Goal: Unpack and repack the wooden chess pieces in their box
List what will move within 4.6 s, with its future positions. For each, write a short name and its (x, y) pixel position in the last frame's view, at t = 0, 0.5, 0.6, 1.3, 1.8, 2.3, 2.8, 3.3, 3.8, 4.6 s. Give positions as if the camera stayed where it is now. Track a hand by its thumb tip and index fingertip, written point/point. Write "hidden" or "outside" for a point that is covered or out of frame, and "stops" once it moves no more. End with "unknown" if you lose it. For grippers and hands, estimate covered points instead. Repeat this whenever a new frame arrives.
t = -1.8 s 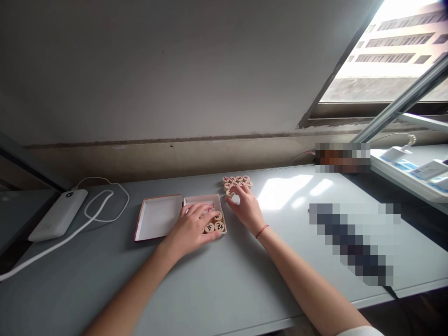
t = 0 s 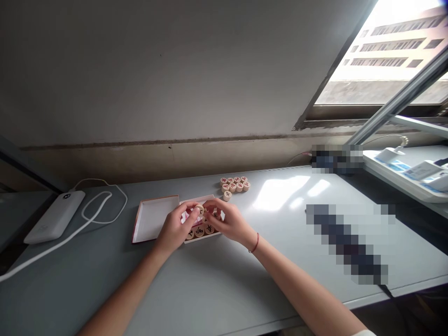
round wooden chess piece: (205, 214) (234, 198) (233, 198) hidden hidden hidden hidden hidden hidden hidden
round wooden chess piece: (199, 210) (192, 203) (198, 206) (235, 194) stops
round wooden chess piece: hidden hidden hidden hidden hidden hidden (231, 189) (240, 197) hidden hidden
round wooden chess piece: hidden hidden hidden hidden hidden hidden (207, 195) (209, 204) (243, 193) hidden
left hand: (198, 209)/(199, 208) (196, 208)/(193, 197) (200, 211)/(198, 201) (181, 214)/(184, 211) (181, 208)/(185, 207) (206, 217)/(204, 223) (209, 199)/(209, 197) (209, 210)/(207, 201) (199, 205)/(200, 200) (208, 212)/(208, 215)
right hand: (207, 214)/(203, 211) (238, 195)/(241, 197) (230, 193)/(233, 197) (238, 200)/(236, 197) (233, 195)/(233, 193) (214, 210)/(222, 222) (227, 194)/(225, 192) (236, 194)/(235, 195) (243, 196)/(243, 197) (227, 197)/(224, 199)

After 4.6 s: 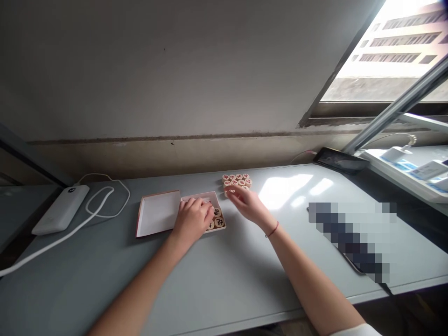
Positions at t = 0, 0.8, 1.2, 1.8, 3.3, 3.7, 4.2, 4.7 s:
round wooden chess piece: hidden (218, 204) (255, 189) (251, 191) hidden hidden hidden hidden
round wooden chess piece: hidden (214, 203) (212, 202) (216, 206) (251, 187) stops
round wooden chess piece: hidden hidden hidden hidden hidden hidden (215, 204) (228, 202)
round wooden chess piece: hidden hidden hidden hidden (189, 226) (193, 217) (208, 205) (201, 200)
left hand: (209, 208)/(209, 210) (214, 207)/(214, 205) (213, 205)/(215, 201) (217, 211)/(215, 203) (190, 226)/(192, 228) (197, 219)/(194, 218) (211, 206)/(210, 202) (204, 205)/(204, 197)
right hand: (228, 193)/(225, 195) (218, 206)/(212, 203) (260, 188)/(255, 186) (217, 205)/(217, 204) (223, 206)/(215, 205) (224, 204)/(216, 205) (220, 203)/(222, 210) (230, 201)/(237, 206)

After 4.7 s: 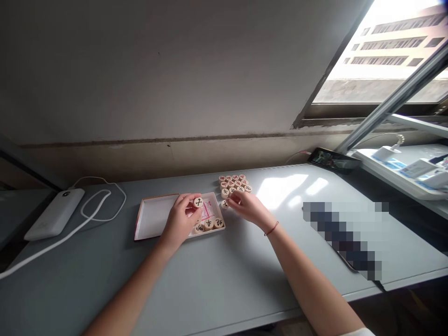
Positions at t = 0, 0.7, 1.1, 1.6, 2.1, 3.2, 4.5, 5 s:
round wooden chess piece: (198, 202) (226, 202) (226, 201) hidden hidden (226, 200) stops
round wooden chess piece: hidden (198, 219) (198, 219) (198, 218) (194, 222) (237, 203) hidden hidden
round wooden chess piece: (199, 228) (199, 228) (199, 228) (199, 228) (199, 228) (199, 228) (227, 196) (235, 198)
left hand: (201, 207)/(201, 198) (194, 212)/(196, 218) (196, 216)/(196, 219) (194, 215)/(199, 219) (189, 216)/(199, 215) (194, 223)/(201, 226) (209, 214)/(209, 205) (204, 213)/(208, 209)
right hand: (227, 202)/(234, 207) (228, 208)/(224, 203) (230, 206)/(227, 202) (222, 206)/(221, 203) (218, 211)/(215, 210) (243, 202)/(243, 203) (226, 196)/(227, 205) (237, 198)/(246, 207)

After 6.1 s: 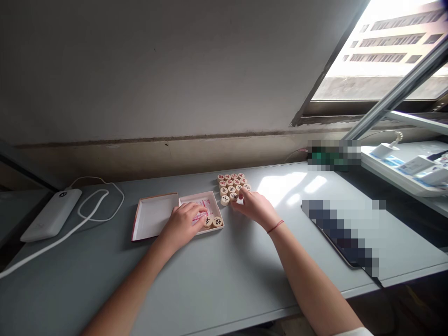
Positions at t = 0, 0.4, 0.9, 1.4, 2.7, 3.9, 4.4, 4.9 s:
round wooden chess piece: (209, 221) (209, 221) (208, 223) (208, 224) (206, 206) (213, 217) (215, 217) (244, 196)
left hand: (205, 216)/(207, 215) (206, 216)/(207, 218) (205, 217)/(207, 219) (205, 227)/(206, 224) (204, 210)/(209, 203) (212, 221)/(216, 212) (214, 220)/(212, 221) (214, 220)/(215, 211)
right hand: (236, 202)/(240, 201) (228, 205)/(226, 198) (236, 202)/(234, 195) (220, 213)/(219, 222) (244, 196)/(252, 205) (250, 201)/(245, 198) (214, 221)/(215, 213) (244, 202)/(242, 202)

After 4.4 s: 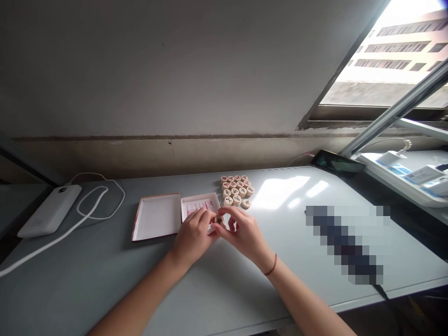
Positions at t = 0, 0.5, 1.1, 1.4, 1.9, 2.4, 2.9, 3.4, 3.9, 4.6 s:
round wooden chess piece: (218, 220) (247, 199) stops
round wooden chess piece: hidden hidden hidden hidden hidden (245, 205) (255, 201) (255, 203) hidden hidden
round wooden chess piece: (220, 225) (220, 225) (220, 225) (219, 225) (218, 220) (213, 212) (216, 217) (220, 218) (257, 200) (255, 196)
left hand: (216, 223)/(215, 224) (217, 223)/(218, 213) (214, 222)/(217, 215) (222, 227)/(219, 221) (219, 224)/(217, 224) (215, 216)/(214, 211) (220, 222)/(220, 212) (216, 223)/(223, 208) (216, 222)/(220, 208) (204, 215)/(209, 214)
right hand: (217, 224)/(218, 216) (247, 205)/(245, 205) (245, 203)/(246, 201) (230, 210)/(224, 212) (222, 215)/(220, 225) (245, 200)/(243, 202) (253, 197)/(252, 199) (219, 223)/(216, 217) (260, 203)/(260, 202) (258, 199)/(255, 193)

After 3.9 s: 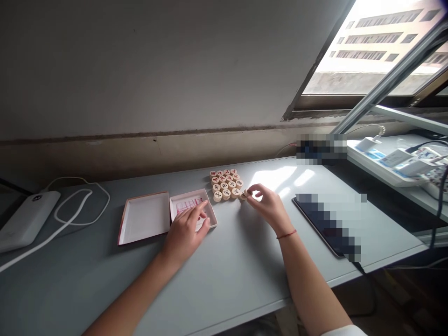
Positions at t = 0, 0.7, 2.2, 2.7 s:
folded red-and-white chessboard sheet: (189, 206) (189, 206) (234, 214) (236, 214)
left hand: (205, 219)/(209, 204) (193, 212)/(198, 211) (169, 213)/(177, 210) (177, 206)/(177, 203)
right hand: (248, 196)/(249, 194) (247, 192)/(244, 186) (244, 208)/(240, 201) (240, 208)/(234, 207)

